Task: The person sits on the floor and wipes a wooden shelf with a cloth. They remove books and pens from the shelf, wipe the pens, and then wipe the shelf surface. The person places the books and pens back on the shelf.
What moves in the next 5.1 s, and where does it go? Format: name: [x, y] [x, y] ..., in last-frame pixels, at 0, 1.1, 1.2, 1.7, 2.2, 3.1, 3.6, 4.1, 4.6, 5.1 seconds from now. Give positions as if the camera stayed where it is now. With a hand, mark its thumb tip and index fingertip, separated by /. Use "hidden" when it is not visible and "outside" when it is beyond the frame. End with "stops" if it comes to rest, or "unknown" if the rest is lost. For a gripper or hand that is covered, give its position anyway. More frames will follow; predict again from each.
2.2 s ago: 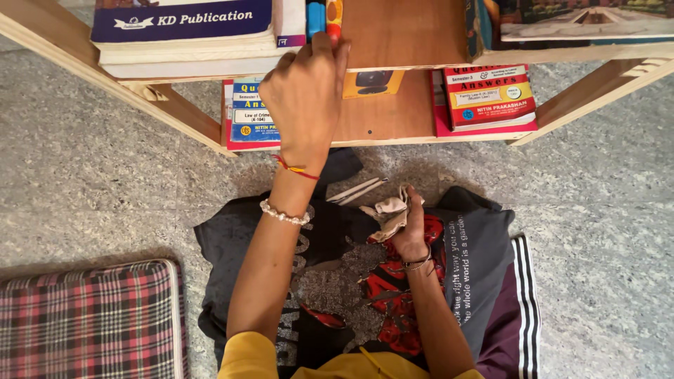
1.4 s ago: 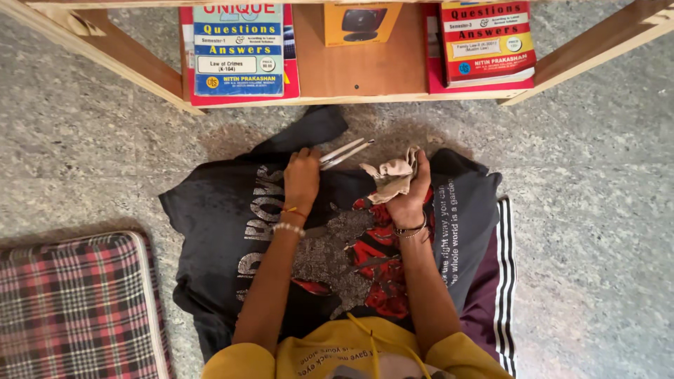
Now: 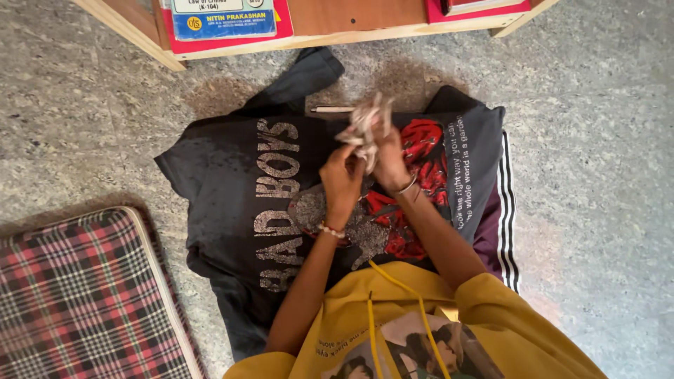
crumpled beige cloth: [365, 126] [364, 126] [350, 133] [358, 131] [370, 124] [376, 124] [392, 117] [368, 131] [360, 131] [380, 125]
white pen with light blue tip: [368, 132] [376, 104] [364, 101] [367, 105] [374, 118] [368, 138] [390, 118] [375, 120] [373, 111] [372, 148]
left hand: [362, 159]/[359, 145] [356, 151]/[355, 142] [349, 151]/[346, 141] [357, 157]/[355, 145] [356, 158]/[354, 148] [354, 161]/[350, 152] [350, 161]/[344, 153] [357, 155]/[357, 148] [351, 151]/[351, 143] [360, 167]/[356, 170]
right hand: [377, 121]/[367, 113] [370, 121]/[364, 112] [356, 131]/[352, 116] [365, 124]/[361, 115] [377, 119]/[370, 116] [385, 113]/[378, 113] [395, 103]/[386, 102] [379, 114]/[365, 117] [366, 120]/[358, 117] [386, 110]/[382, 108]

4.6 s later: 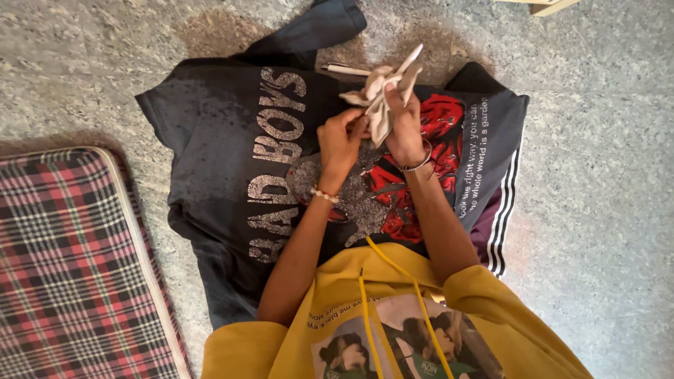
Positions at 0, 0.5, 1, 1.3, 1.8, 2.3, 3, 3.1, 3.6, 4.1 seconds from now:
crumpled beige cloth: [381, 97] [400, 92] [378, 104] [378, 98] [406, 89] [393, 91] [407, 90] stops
white pen with light blue tip: [396, 76] [389, 117] [391, 74] [392, 67] [397, 105] [429, 45] outside outside outside outside
left hand: [367, 119]/[367, 109] [375, 137]/[370, 140] [366, 119]/[366, 120] [365, 113]/[371, 119] [379, 129]/[377, 126] [383, 135]/[375, 132] outside outside outside outside
right hand: [390, 85]/[380, 81] [411, 77]/[406, 73] [384, 100]/[373, 96] [384, 91]/[373, 97] [419, 71]/[406, 77] [408, 74]/[397, 79] [429, 68]/[415, 67] stops

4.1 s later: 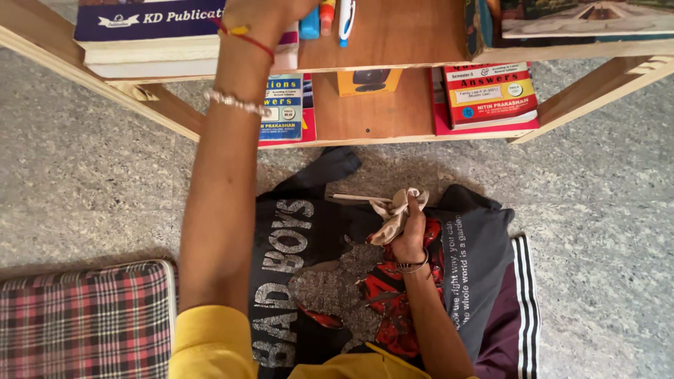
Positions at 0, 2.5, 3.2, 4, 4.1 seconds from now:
crumpled beige cloth: [397, 214] [400, 218] [411, 218] [394, 203] [371, 208]
white pen with dark blue stripe: [359, 197] [359, 197] [379, 186] [389, 221] [383, 195]
right hand: [411, 193]/[400, 195] [417, 197]/[406, 198] [438, 206]/[421, 206] [399, 194]/[392, 194] [377, 210]/[368, 212]

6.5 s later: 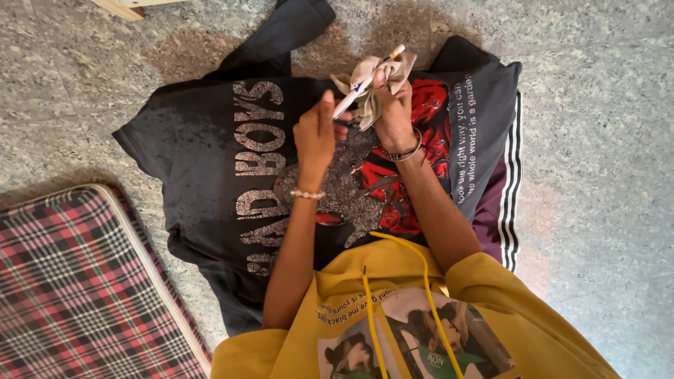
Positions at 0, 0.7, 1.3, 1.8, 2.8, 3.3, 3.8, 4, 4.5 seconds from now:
crumpled beige cloth: [374, 84] [373, 86] [373, 86] [372, 85] [373, 86] [340, 99] [348, 93] stops
white pen with dark blue stripe: [366, 83] [365, 82] [366, 82] [369, 79] [372, 77] [329, 50] [363, 46] [364, 45] [349, 42]
left hand: [337, 99]/[341, 105] [346, 106]/[336, 96] [345, 107]/[336, 104] [343, 105]/[347, 105] [348, 106]/[341, 101] [325, 100]/[320, 87] [343, 108]/[340, 87] [345, 109]/[339, 86] [342, 109]/[327, 82]
right hand: [381, 72]/[372, 73] [382, 73]/[372, 73] [380, 72]/[371, 74] [381, 71]/[372, 74] [381, 72]/[372, 75] [347, 98]/[341, 74] [347, 91]/[344, 66] [348, 90]/[345, 65] [342, 96]/[347, 61]

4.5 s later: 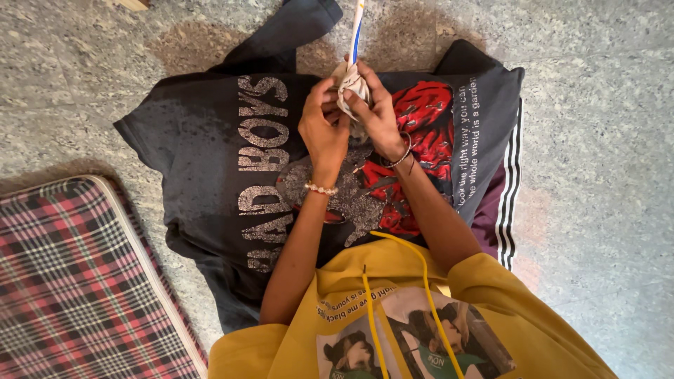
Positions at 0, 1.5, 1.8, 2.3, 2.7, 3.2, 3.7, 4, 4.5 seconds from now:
crumpled beige cloth: [352, 93] [361, 88] [353, 91] [355, 88] [371, 89] stops
white pen with dark blue stripe: [356, 40] [370, 64] [363, 54] [371, 60] [373, 116] [376, 92] outside outside outside
left hand: [347, 107]/[333, 80] [354, 115]/[351, 109] [349, 106]/[344, 105] [357, 112]/[351, 114] [363, 149]/[358, 144] [339, 156]/[327, 140] outside outside outside
right hand: [347, 94]/[353, 59] [374, 70]/[366, 59] [357, 83]/[353, 58] [361, 83]/[363, 56] [387, 67]/[374, 50] [388, 55]/[375, 49] [392, 55]/[373, 50] [386, 56]/[371, 52] [387, 58]/[372, 51]

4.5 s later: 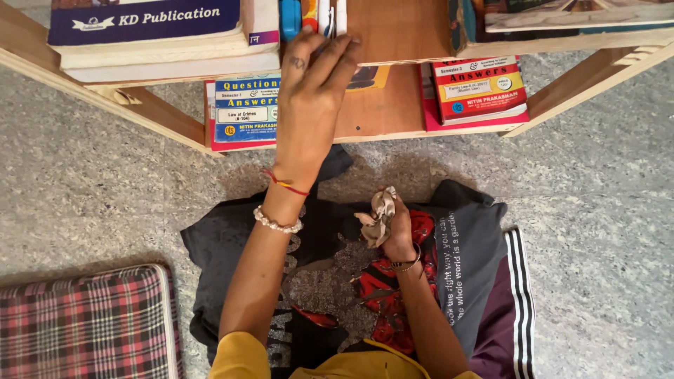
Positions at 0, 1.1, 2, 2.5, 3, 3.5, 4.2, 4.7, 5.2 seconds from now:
white pen with light blue tip: [325, 16] [327, 21] [328, 18] [326, 25] [324, 31] hidden hidden hidden hidden
white pen with dark blue stripe: [341, 17] [342, 32] [342, 32] [342, 32] [342, 32] [342, 32] hidden hidden hidden
blue Unique Questions & Answers book: [247, 100] [247, 100] [247, 100] [247, 100] [247, 100] [250, 105] [149, 277] [149, 274] [135, 280]
orange marker: [310, 14] [310, 11] hidden hidden [309, 32] hidden hidden hidden hidden
left hand: [341, 76]/[353, 40] [314, 53]/[323, 25] [330, 55]/[336, 24] [347, 60]/[350, 38] [326, 149]/[324, 139] [268, 149]/[269, 121] [127, 288]/[132, 271] [152, 325]/[164, 307] [214, 211]/[215, 182]
right hand: [393, 193]/[380, 189] [393, 195]/[379, 189] [392, 192]/[380, 187] [393, 193]/[378, 189] [394, 193]/[381, 191] [395, 192]/[381, 201] [390, 195]/[381, 203] [386, 197]/[379, 209] [384, 199]/[377, 210]

